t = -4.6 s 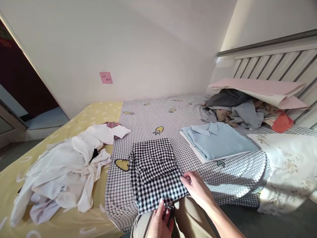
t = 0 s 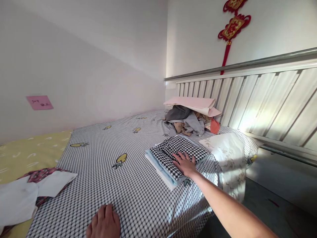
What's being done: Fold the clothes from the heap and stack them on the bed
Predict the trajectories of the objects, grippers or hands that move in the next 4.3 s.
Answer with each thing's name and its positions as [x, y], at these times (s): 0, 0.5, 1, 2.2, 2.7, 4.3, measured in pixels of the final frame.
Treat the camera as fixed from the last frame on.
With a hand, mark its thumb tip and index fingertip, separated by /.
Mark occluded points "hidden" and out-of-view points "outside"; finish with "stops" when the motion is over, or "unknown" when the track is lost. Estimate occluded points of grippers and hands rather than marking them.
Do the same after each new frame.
white long-sleeved shirt: [17, 200] [17, 200] [17, 200] [17, 200] [17, 200] outside
left hand: [111, 213]/[112, 208] [113, 213]/[114, 207] [114, 213]/[114, 206] outside unknown
right hand: [172, 158]/[173, 153] [159, 159]/[159, 151] [159, 170]/[156, 159] [134, 211]/[135, 193] [135, 214]/[135, 194] [134, 207]/[132, 195]

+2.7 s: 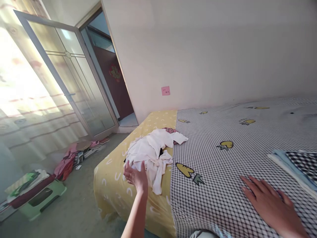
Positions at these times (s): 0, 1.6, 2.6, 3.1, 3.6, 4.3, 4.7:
white long-sleeved shirt: [149, 149] [206, 192] [194, 179] [195, 181] [197, 183] [200, 187] [202, 185]
left hand: [140, 161]/[128, 161] [249, 224]/[253, 231] [181, 160]/[181, 161] unknown
right hand: [244, 191]/[241, 177] [245, 185]/[240, 175] [246, 184]/[242, 175] [251, 186]/[245, 178] [225, 208]/[223, 207] [231, 206]/[231, 219] [234, 204]/[238, 224]

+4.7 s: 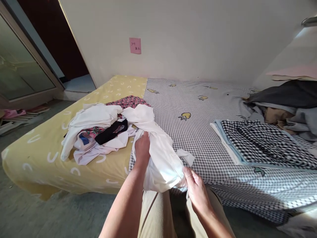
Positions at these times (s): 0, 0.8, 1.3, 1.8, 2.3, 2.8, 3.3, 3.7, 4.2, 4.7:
white long-sleeved shirt: [159, 153] [158, 153] [158, 154] [175, 153] hidden [196, 132] [173, 140] [177, 147] [176, 149] [187, 155]
left hand: [146, 139]/[147, 137] [145, 138]/[146, 137] [147, 143]/[148, 144] [133, 149]/[135, 150] unknown
right hand: [183, 166]/[183, 178] [186, 187]/[181, 193] [149, 179]/[149, 182] [224, 156]/[224, 149] unknown

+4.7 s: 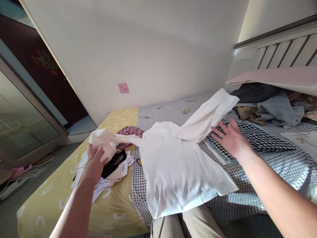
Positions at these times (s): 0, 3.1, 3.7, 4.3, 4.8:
white long-sleeved shirt: [176, 169] [167, 159] [165, 159] [170, 161] [170, 161]
left hand: [103, 146]/[99, 143] [137, 139]/[138, 137] [126, 136]/[126, 137] [148, 149]/[148, 144] [142, 152]/[142, 146]
right hand: [225, 123]/[224, 116] [191, 155]/[189, 149] stops

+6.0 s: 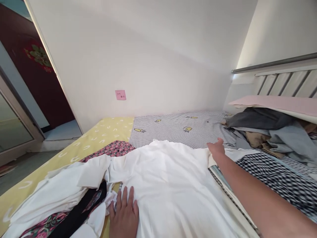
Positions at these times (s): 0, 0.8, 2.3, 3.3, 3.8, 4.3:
white long-sleeved shirt: [169, 188] [170, 224] [179, 225] [169, 222] [166, 220] hidden
left hand: [131, 203]/[131, 188] [134, 206]/[133, 192] outside unknown
right hand: [205, 142]/[210, 135] [188, 207]/[183, 192] [189, 206]/[185, 192] outside outside unknown

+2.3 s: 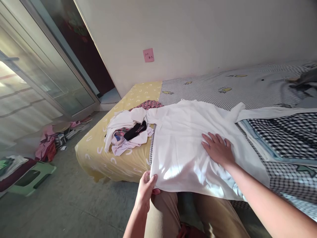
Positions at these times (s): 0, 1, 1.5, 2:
white long-sleeved shirt: [193, 147] [186, 149] [184, 150] hidden
right hand: [204, 141]/[203, 135] [289, 172]/[282, 171] [265, 185]/[266, 185] unknown

